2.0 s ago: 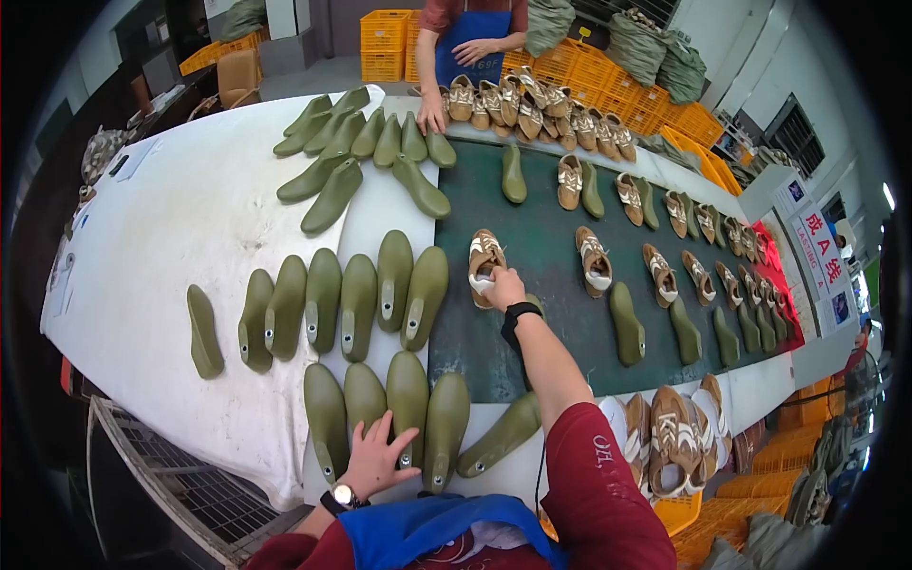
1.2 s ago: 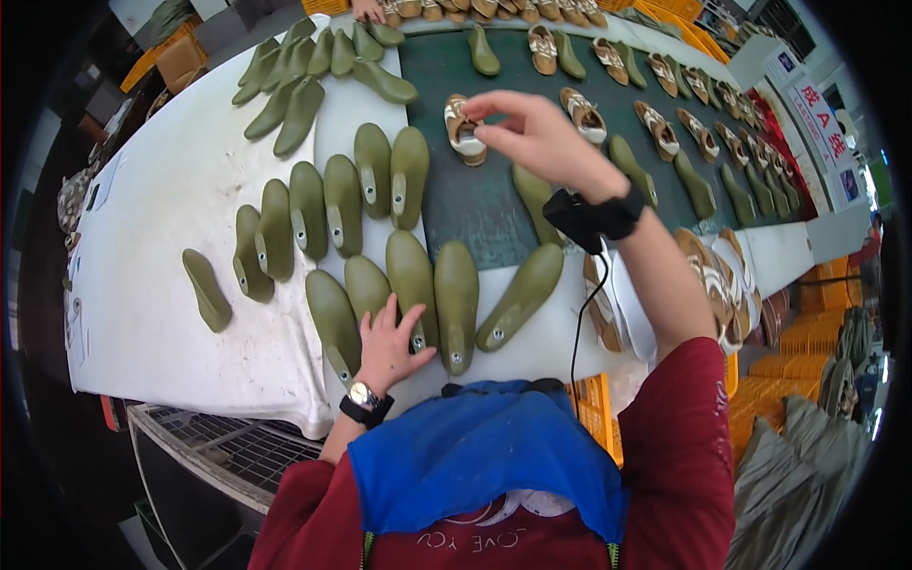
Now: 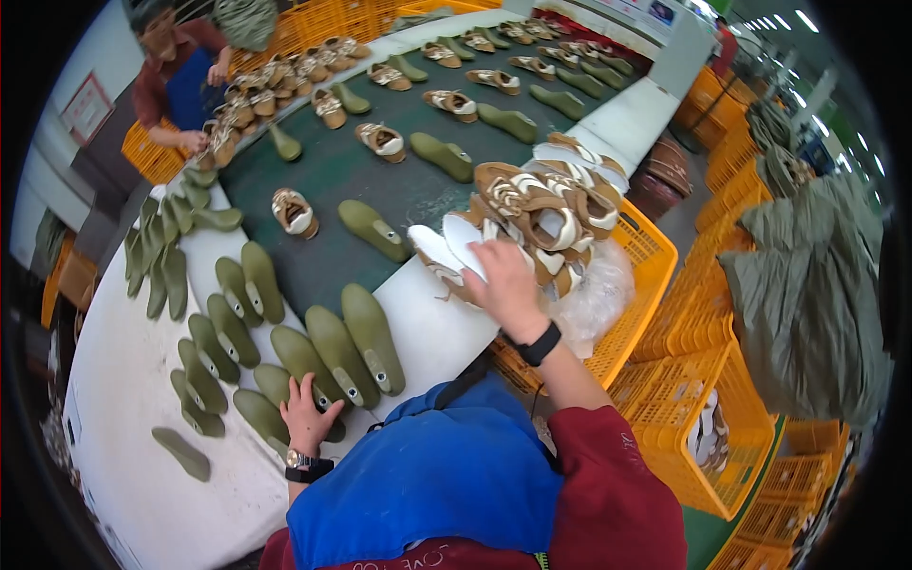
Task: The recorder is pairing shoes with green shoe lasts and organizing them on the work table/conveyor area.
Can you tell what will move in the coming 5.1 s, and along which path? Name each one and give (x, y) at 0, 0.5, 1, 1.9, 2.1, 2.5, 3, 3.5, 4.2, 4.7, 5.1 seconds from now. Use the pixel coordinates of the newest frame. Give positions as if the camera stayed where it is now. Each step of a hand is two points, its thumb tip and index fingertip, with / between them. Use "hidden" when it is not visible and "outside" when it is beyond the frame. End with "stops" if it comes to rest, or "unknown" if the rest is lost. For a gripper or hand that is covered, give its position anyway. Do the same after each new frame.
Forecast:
brown and white sneaker: (467, 248) (473, 248) (364, 305) (380, 313) (380, 319) (382, 325) (411, 322) (403, 356) hidden hidden hidden
brown and white sneaker: (439, 262) (439, 262) (439, 262) (439, 262) (439, 262) (439, 262) (450, 262) (417, 277) (394, 299) (389, 318) (399, 330)
left hand: (340, 406)/(309, 376) (337, 382)/(310, 345) (377, 350)/(352, 304) (348, 336)/(320, 315) (350, 331)/(340, 307) (374, 357)/(386, 358) (402, 341)/(409, 327) (408, 308)/(370, 267) (375, 319)/(365, 309) (381, 336)/(372, 320) (378, 335)/(366, 308)
right hand: (464, 276)/(471, 245) (478, 293)/(490, 261) (398, 355)/(392, 310) (405, 355)/(387, 350) (401, 347)/(385, 343) (422, 308)/(423, 277) (461, 303)/(469, 263) (475, 286)/(431, 293) (404, 325)/(402, 263) (407, 329)/(385, 318) (423, 344)/(413, 347)

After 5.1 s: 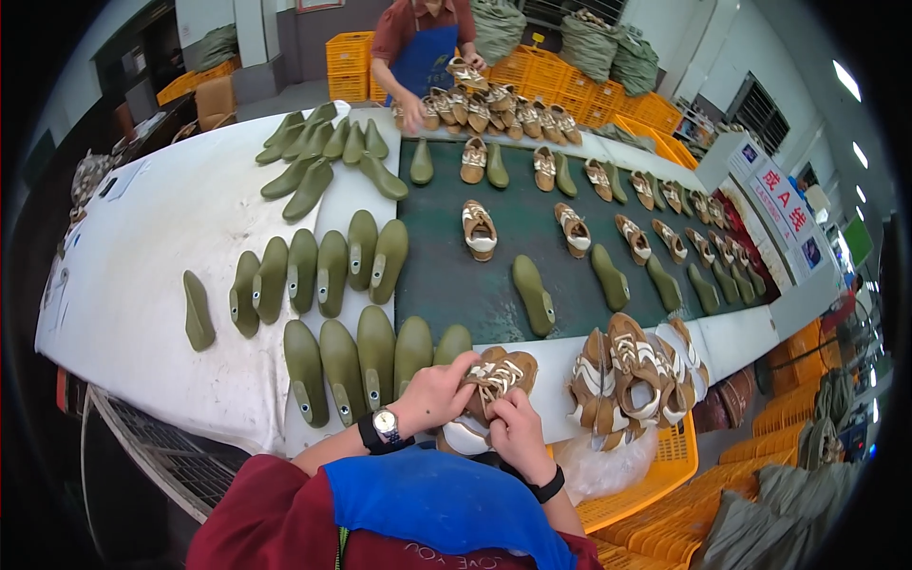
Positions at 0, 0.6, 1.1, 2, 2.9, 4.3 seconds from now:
brown and white sneaker: (487, 395) (475, 396) (469, 400) (464, 395) (456, 399) (423, 360)
left hand: (470, 387)/(477, 361) (471, 399)/(495, 386) (465, 411)/(477, 403) (477, 407)/(486, 385) (475, 400)/(489, 376) (402, 328)/(413, 320)
right hand: (496, 418)/(489, 415) (505, 402)/(511, 385) (515, 395)/(521, 385) (497, 394)/(499, 384) (483, 402)/(489, 378) (464, 418)/(468, 378)

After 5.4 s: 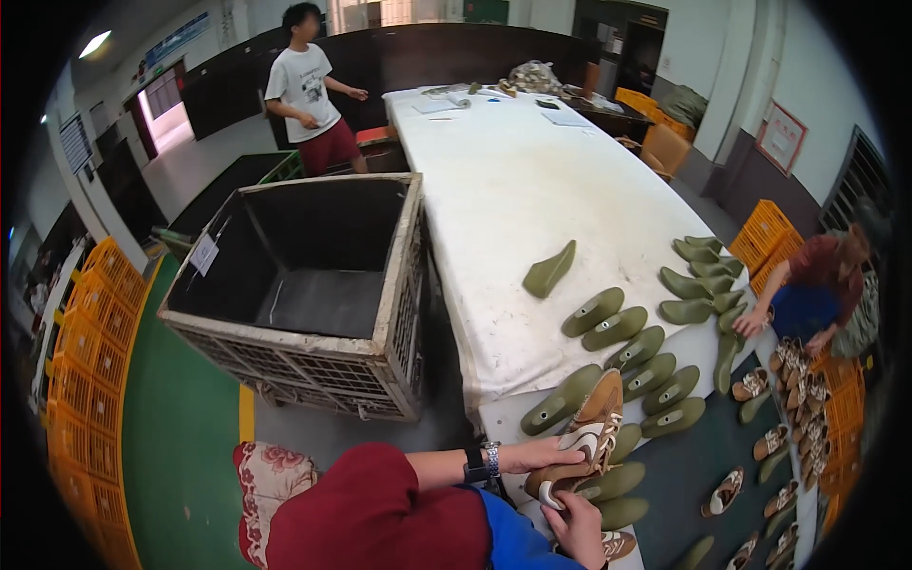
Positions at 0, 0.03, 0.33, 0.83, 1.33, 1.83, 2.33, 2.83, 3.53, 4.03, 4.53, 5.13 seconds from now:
brown and white sneaker: (614, 546) (614, 546) (614, 546) (614, 546) (614, 546) (614, 546) (614, 546) (614, 546) (614, 546) (597, 545) stops
brown and white sneaker: (584, 436) (587, 438) (610, 427) (583, 403) (569, 400) (569, 396) (637, 420) (699, 452) (722, 456) stops
green shoe last: (673, 418) (673, 418) (673, 418) (680, 418) (682, 446) (676, 489) (686, 511) stops
left hand: (582, 459)/(593, 454) (584, 461)/(595, 457) (598, 444)/(600, 444) (580, 409)/(583, 413) (559, 406)/(563, 410) (562, 396)/(566, 407) (639, 415)/(643, 432) (568, 505)/(603, 488) (567, 499)/(603, 485) (568, 483)/(599, 472) (587, 469)/(614, 459) (584, 471)/(604, 467)
right hand: (553, 509)/(559, 493) (553, 511)/(560, 494) (571, 510)/(593, 484) (684, 430)/(686, 423) (688, 447)/(686, 445) (658, 505)/(662, 498) (614, 482)/(624, 463) (689, 465)/(693, 466) (711, 494)/(715, 485) (571, 547)/(604, 538) (582, 548)/(604, 544) (581, 549)/(595, 546)

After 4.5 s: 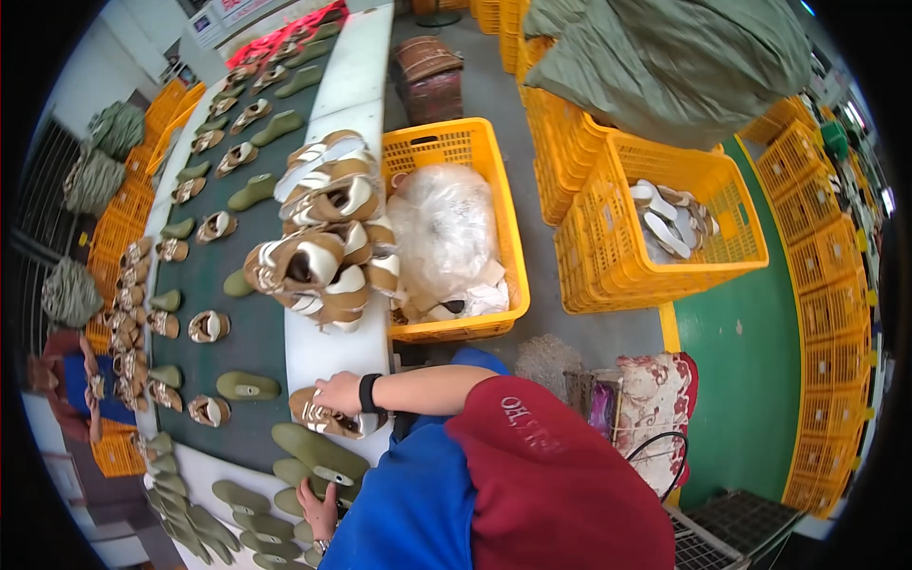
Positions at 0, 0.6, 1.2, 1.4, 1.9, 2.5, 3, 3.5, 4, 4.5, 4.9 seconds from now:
brown and white sneaker: (331, 412) (334, 415) (338, 399) (335, 393) (323, 410) (341, 406) (336, 392) (338, 384) (343, 371) (343, 376) (341, 382)
left hand: (332, 488)/(304, 479) (335, 486)/(315, 479) (319, 466)/(308, 471) (316, 464)/(309, 469) (340, 455)/(310, 476) (389, 465)/(353, 491) (366, 487)/(346, 488) (323, 551)/(309, 560) outside outside outside
right hand: (344, 409)/(322, 404) (345, 409)/(331, 405) (349, 380)/(325, 384) (345, 377)/(322, 378) (345, 449)/(326, 456) (351, 400)/(327, 395) (345, 368)/(325, 373) (357, 358)/(327, 361) (362, 347)/(334, 350) (360, 354)/(335, 354) (358, 359)/(335, 359)

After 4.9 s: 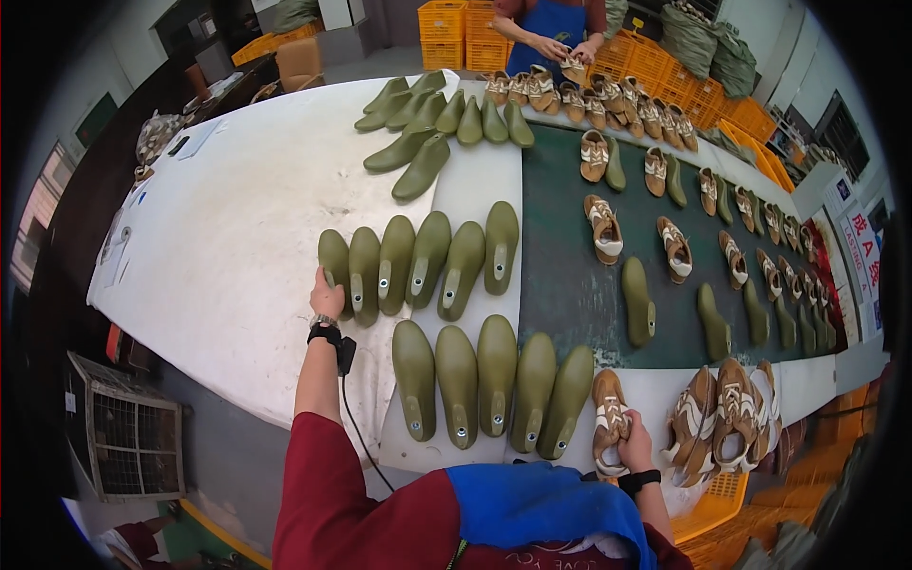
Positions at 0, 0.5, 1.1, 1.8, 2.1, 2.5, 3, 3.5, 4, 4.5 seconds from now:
brown and white sneaker: (610, 420) (605, 419) (602, 430) (602, 430) (602, 430) (602, 424) (602, 418) (602, 413) (594, 407) (632, 417)
green shoe last: (333, 265) (363, 265) stops
green shoe last: (500, 247) (500, 247) (500, 247) (545, 279) (539, 286) (571, 297) stops
left hand: (337, 288)/(320, 264) (366, 284)/(348, 260) (434, 363)/(427, 328) (449, 421)/(432, 388) (463, 417)/(436, 378) (482, 404)/(455, 359) (486, 402)/(460, 356) (430, 404)/(416, 363) (593, 468)/(624, 446) (607, 428)/(625, 393)
right hand: (623, 436)/(628, 414) (618, 434)/(623, 412) (574, 310)/(567, 288) (541, 312)/(544, 287) (539, 316)/(543, 290) (558, 351)/(544, 338) (577, 384)/(564, 371) (615, 435)/(617, 424) (595, 424)/(604, 408) (620, 432)/(629, 423)

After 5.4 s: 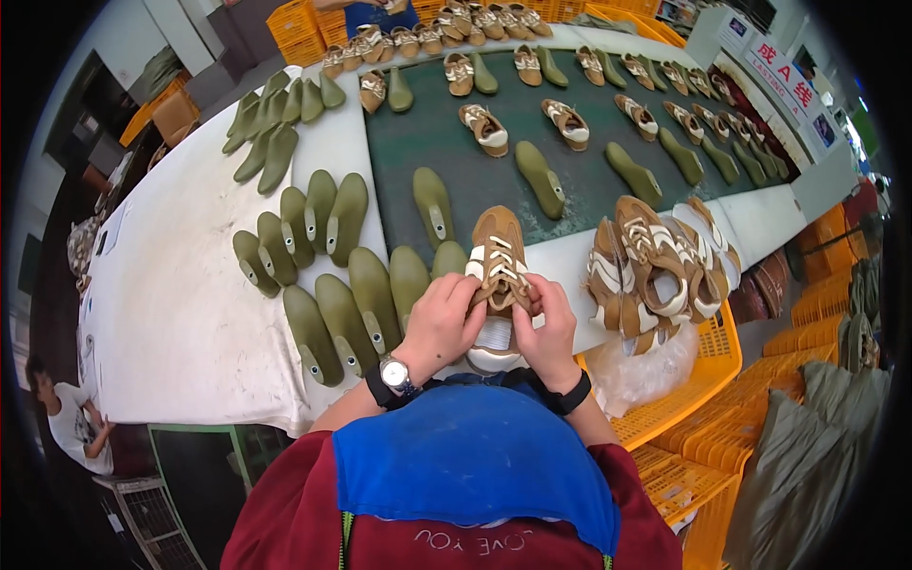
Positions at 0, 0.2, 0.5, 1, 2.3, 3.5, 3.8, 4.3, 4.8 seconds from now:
brown and white sneaker: (497, 282) (472, 296) (429, 283) (395, 192) (402, 164) stops
brown and white sneaker: (653, 256) (653, 256) (653, 256) (653, 256) (647, 245) (478, 313) (466, 304) stops
left hand: (480, 304)/(478, 283) (467, 307)/(465, 278) (439, 301)/(429, 270) (369, 352)/(335, 330) (352, 349)/(326, 327) (468, 320)/(466, 294) (449, 313)/(443, 291) (450, 317)/(452, 294) (463, 331)/(475, 328)
right hand: (516, 309)/(522, 281) (503, 321)/(512, 292) (467, 349)/(474, 327) (414, 208)/(419, 195) (659, 270)/(677, 247) (486, 320)/(479, 300) (482, 317)/(466, 302) (491, 331)/(483, 330) (505, 316)/(506, 300)

